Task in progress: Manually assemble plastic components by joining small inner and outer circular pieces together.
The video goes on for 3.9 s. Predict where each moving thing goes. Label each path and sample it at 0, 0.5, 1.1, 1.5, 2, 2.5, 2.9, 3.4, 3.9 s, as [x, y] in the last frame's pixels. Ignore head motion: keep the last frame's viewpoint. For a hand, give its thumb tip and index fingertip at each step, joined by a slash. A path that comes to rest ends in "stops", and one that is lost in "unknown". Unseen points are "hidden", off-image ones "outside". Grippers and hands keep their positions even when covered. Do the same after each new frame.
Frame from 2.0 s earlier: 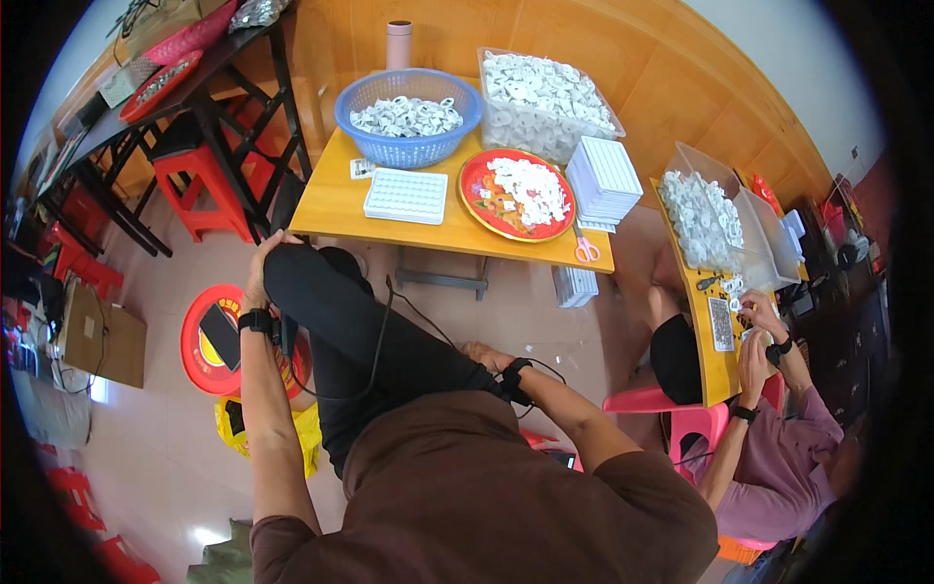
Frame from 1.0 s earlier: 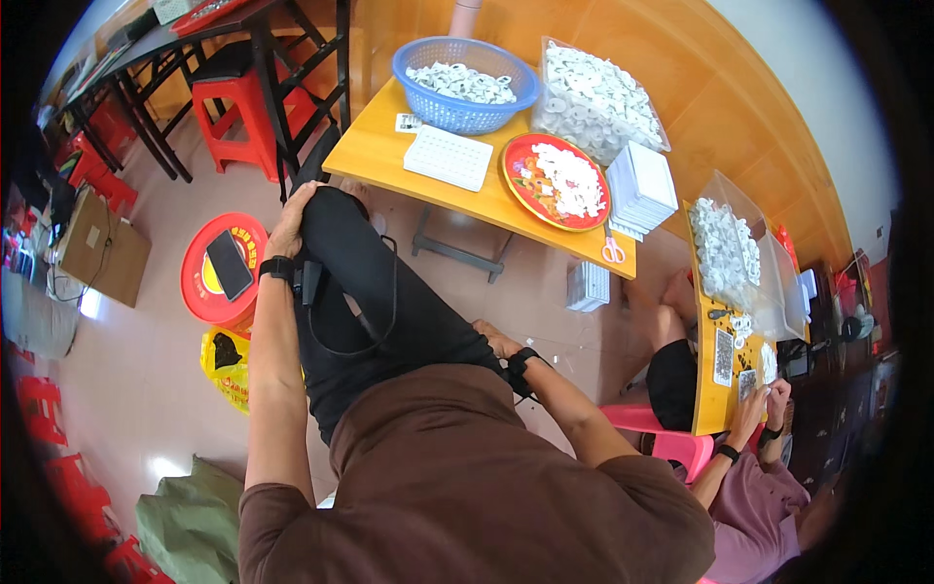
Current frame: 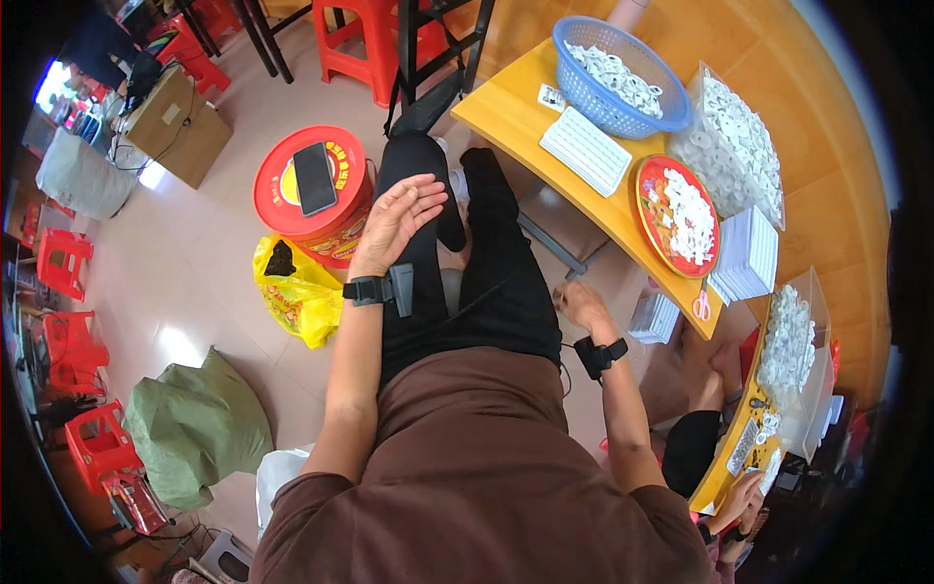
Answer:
left hand: [414, 189]/[430, 177] [410, 189]/[435, 178] [429, 191]/[447, 186] [419, 192]/[437, 187] [438, 195]/[459, 197] [446, 199]/[462, 200] [458, 114]/[467, 119] [442, 116]/[440, 121] [508, 55]/[512, 64]
right hand: [561, 308]/[559, 298] [522, 275]/[520, 268] [536, 294]/[530, 282] [529, 287]/[530, 279] [514, 295]/[517, 290] [532, 271]/[535, 270] [539, 270]/[544, 269] stops

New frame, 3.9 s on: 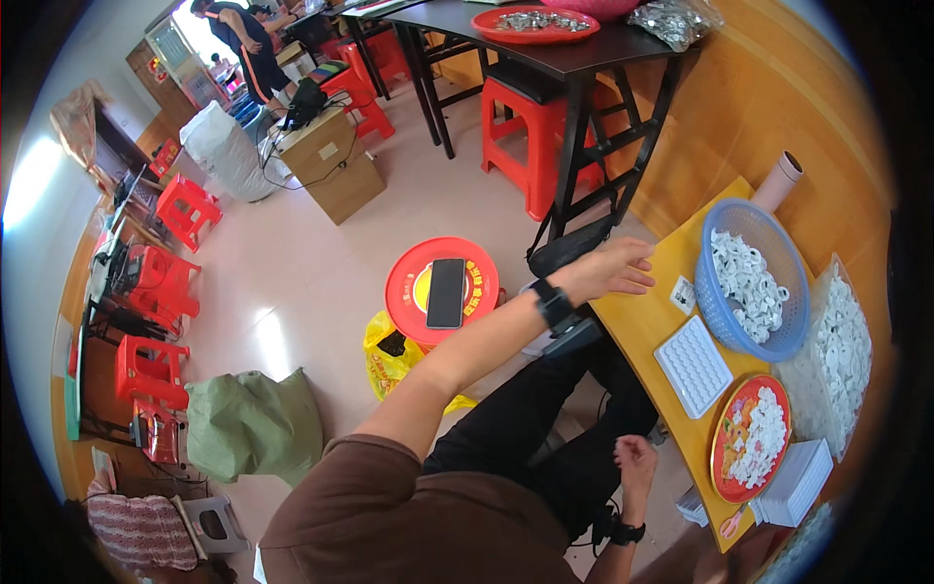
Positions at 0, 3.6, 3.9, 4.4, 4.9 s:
left hand: [648, 247]/[651, 249] [213, 359]/[249, 361] [227, 316]/[243, 322] [175, 352]/[182, 363] [207, 429]/[234, 476]

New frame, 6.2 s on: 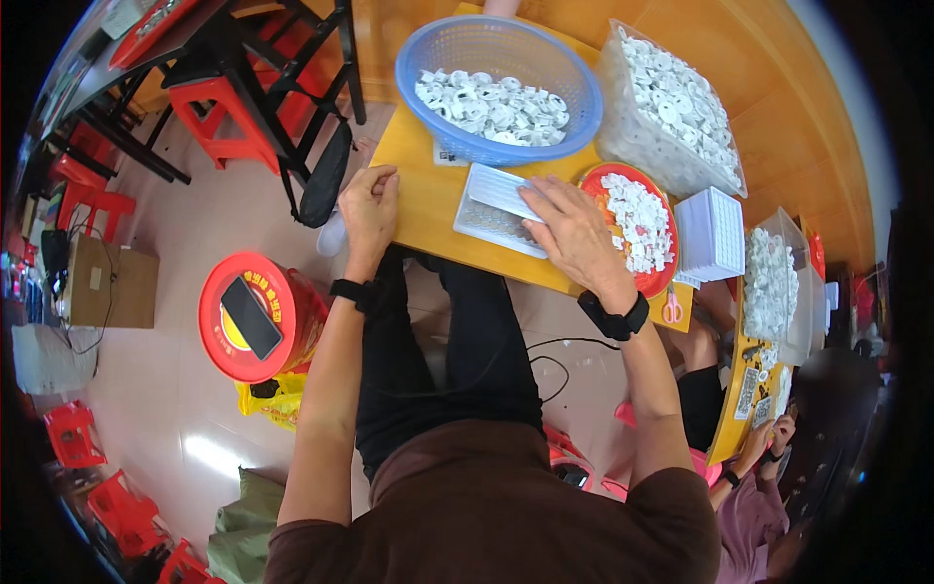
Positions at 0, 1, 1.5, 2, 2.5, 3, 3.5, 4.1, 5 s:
white plastic tray lid: [505, 191] [725, 218] [724, 217] [725, 223] stops
right hand: [531, 225]/[530, 192] [710, 224]/[720, 235] [713, 229]/[724, 226] [732, 214]/[741, 209] [739, 215]/[738, 204] [471, 330]/[466, 322] [467, 322]/[467, 316] stops

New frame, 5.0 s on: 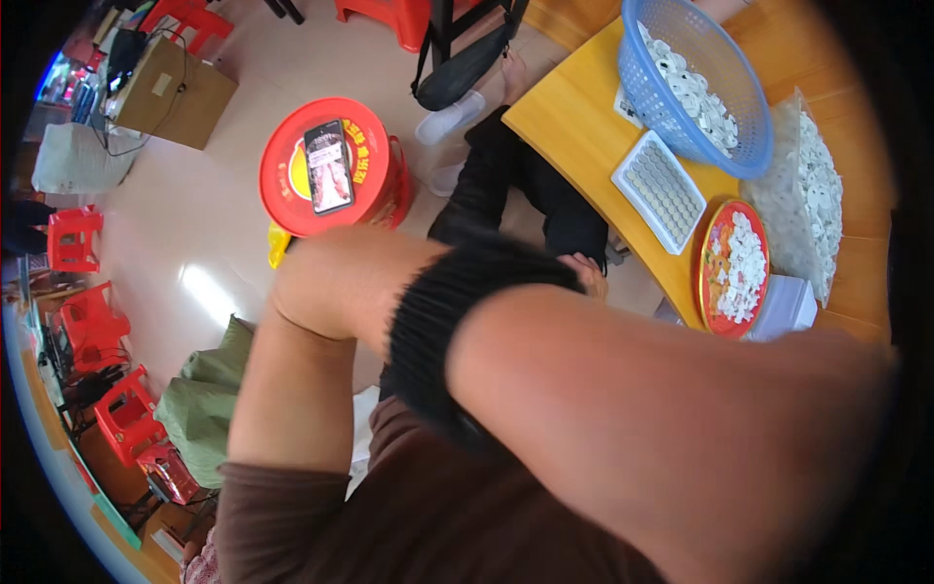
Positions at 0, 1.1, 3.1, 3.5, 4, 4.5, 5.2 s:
left hand: [717, 468]/[733, 438] [703, 543]/[720, 525] [592, 134]/[602, 105] [590, 131]/[594, 112] [626, 157]/[637, 144] [610, 95]/[592, 73] [661, 73]/[651, 63]
right hand: [555, 271]/[556, 265] [554, 275]/[557, 272] [703, 166]/[716, 136] [700, 217]/[714, 201] [676, 225]/[699, 218] [723, 225]/[733, 213] [687, 103]/[677, 85]

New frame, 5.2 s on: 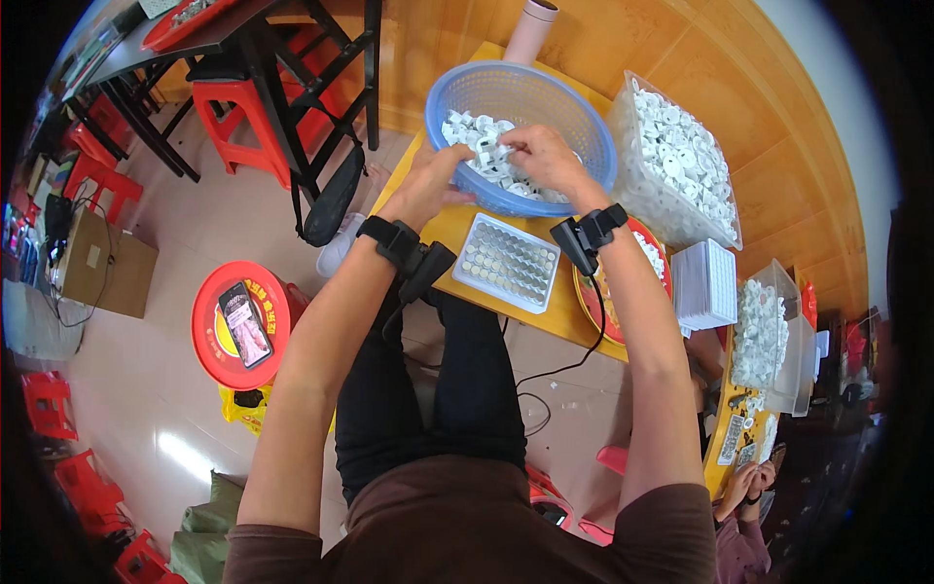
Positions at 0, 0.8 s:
round white plastic piece: [489, 152] [455, 314]
left hand: [471, 147]/[466, 140] [427, 313]/[449, 294]
right hand: [515, 157]/[501, 145] [470, 314]/[459, 293]

